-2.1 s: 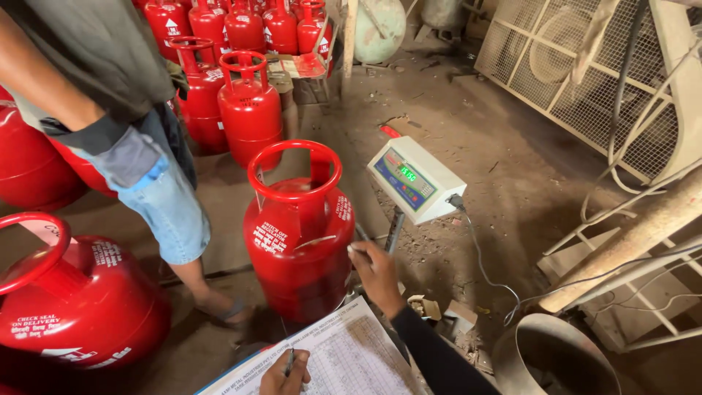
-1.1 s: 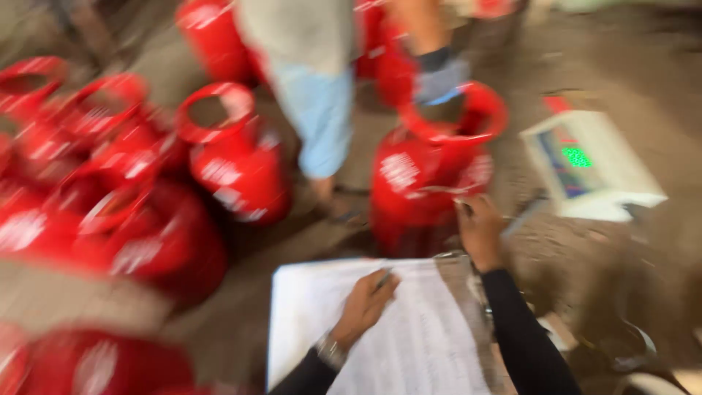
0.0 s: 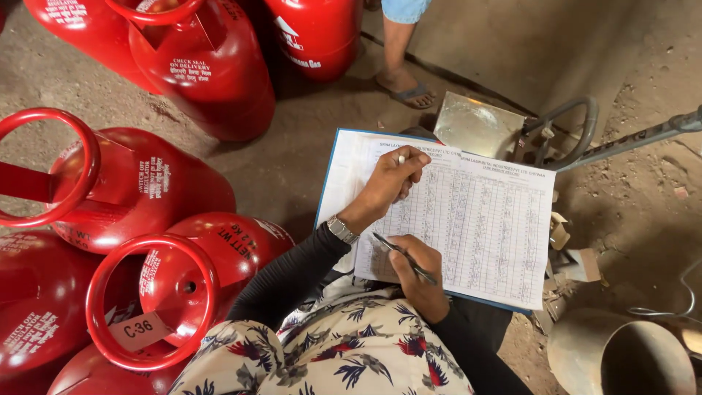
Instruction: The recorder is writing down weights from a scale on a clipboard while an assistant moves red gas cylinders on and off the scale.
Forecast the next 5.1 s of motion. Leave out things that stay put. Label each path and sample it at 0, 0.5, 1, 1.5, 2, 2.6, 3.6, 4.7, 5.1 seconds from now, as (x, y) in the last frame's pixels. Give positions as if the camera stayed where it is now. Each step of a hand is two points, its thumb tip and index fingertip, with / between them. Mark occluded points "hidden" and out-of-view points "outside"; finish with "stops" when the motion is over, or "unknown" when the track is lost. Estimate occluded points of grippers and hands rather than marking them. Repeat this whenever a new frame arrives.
dark ballpoint pen: (404, 257) (415, 270) (417, 271) (420, 278) (429, 218) hidden (632, 10) (435, 144) (453, 176)
small white chalk stick: (401, 160) (410, 164) (413, 169) (414, 174) (456, 189) (503, 206) (503, 208) (499, 205) (500, 198)
red gas cylinder: hidden hidden hidden hidden outside outside (562, 68) (569, 49) (569, 49)
left hand: (424, 157)/(425, 165) (437, 165)/(436, 169) (438, 170)/(438, 172) (440, 176)/(438, 178) (457, 200)/(466, 205) outside (636, 16)/outside (450, 151)/(459, 161) (466, 185)/(468, 191)
right hand: (394, 252)/(390, 246) (389, 253)/(393, 254) (389, 255)/(396, 258) (397, 256)/(401, 263) (443, 219)/(458, 194) (505, 209)/(503, 207) (501, 210)/(499, 207) (501, 210)/(496, 198) (500, 207)/(500, 197)

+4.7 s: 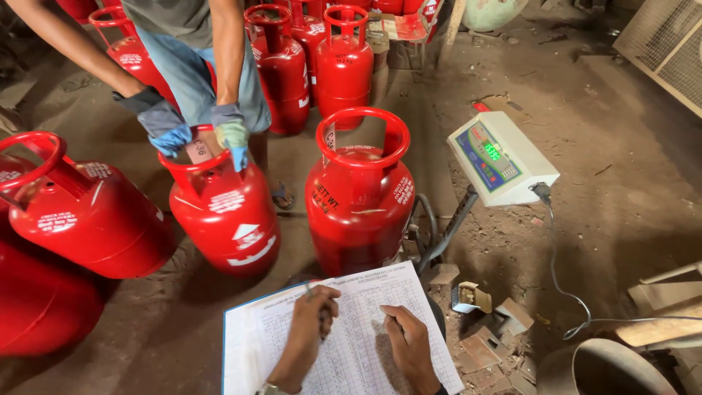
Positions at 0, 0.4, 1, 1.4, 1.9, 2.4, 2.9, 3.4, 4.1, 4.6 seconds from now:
dark ballpoint pen: (311, 294) (340, 311) (343, 309) (348, 304) (343, 305) (360, 372) (443, 381) outside outside outside
small white chalk stick: (386, 315) (383, 310) (400, 222) (387, 192) hidden hidden hidden hidden hidden hidden
left hand: (325, 294)/(336, 297) (353, 313)/(359, 316) (353, 307)/(354, 304) (360, 303)/(357, 309) (354, 301)/(352, 312) (342, 327)/(379, 332) (365, 351)/(352, 334) (340, 326)/(333, 313) (279, 348)/(276, 332) (277, 353)/(269, 324)
right hand: (388, 319)/(382, 310) (386, 317)/(382, 308) (396, 223)/(400, 218) (388, 192)/(388, 189) (405, 256)/(402, 251) (352, 368)/(351, 349) (421, 377)/(443, 350) outside/(361, 379) outside outside

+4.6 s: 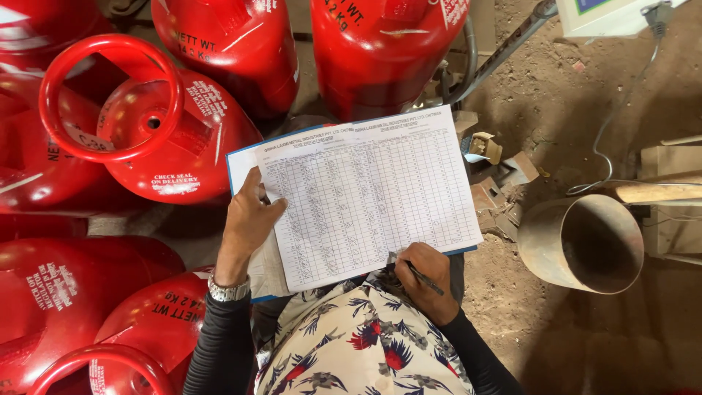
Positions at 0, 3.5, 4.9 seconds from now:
dark ballpoint pen: (420, 276) hidden (357, 177)
blue clipboard with record sheets: (353, 203) (344, 214) (344, 214)
left hand: (283, 201)/(273, 170) (392, 165)/(396, 157) (375, 176)/(374, 194)
right hand: (400, 259)/(403, 261) (382, 136)/(381, 132) (406, 155)/(405, 147)

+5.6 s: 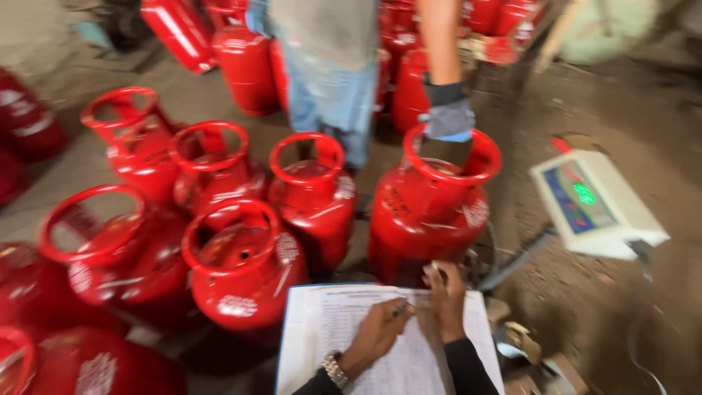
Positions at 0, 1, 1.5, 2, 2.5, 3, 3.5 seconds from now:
small white chalk stick: (437, 269) (436, 276) (436, 280) (425, 271) (430, 197) (433, 252) (435, 286)
right hand: (434, 267)/(432, 263) (431, 278)/(432, 274) (429, 276)/(427, 278) (421, 267)/(422, 262) (426, 200)/(429, 192) (443, 282)/(444, 278) (432, 287)/(434, 284)

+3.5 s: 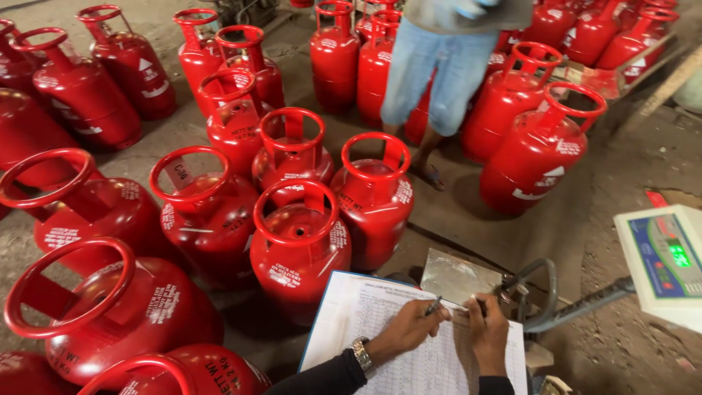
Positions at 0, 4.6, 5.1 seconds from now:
small white chalk stick: (475, 300) (476, 316) (475, 315)
right hand: (472, 299)/(474, 297) (484, 309)/(483, 307) (482, 307)/(481, 307)

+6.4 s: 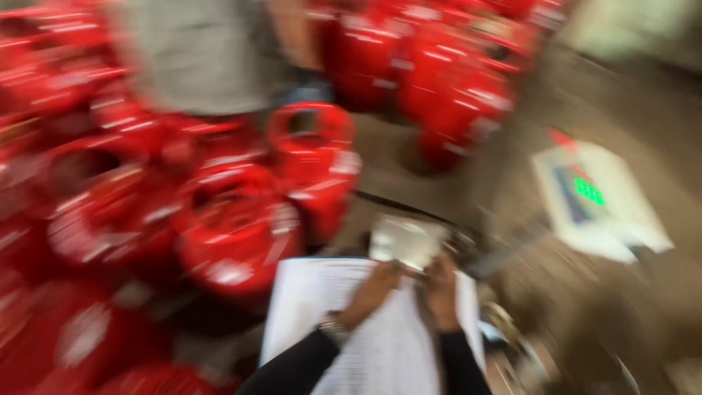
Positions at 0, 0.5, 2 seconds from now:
dark ballpoint pen: (373, 285) (393, 271) (398, 279)
small white chalk stick: (416, 273) (417, 275) (430, 284)
right hand: (428, 267)/(430, 263) (425, 262)/(424, 263) (426, 286)/(424, 286)

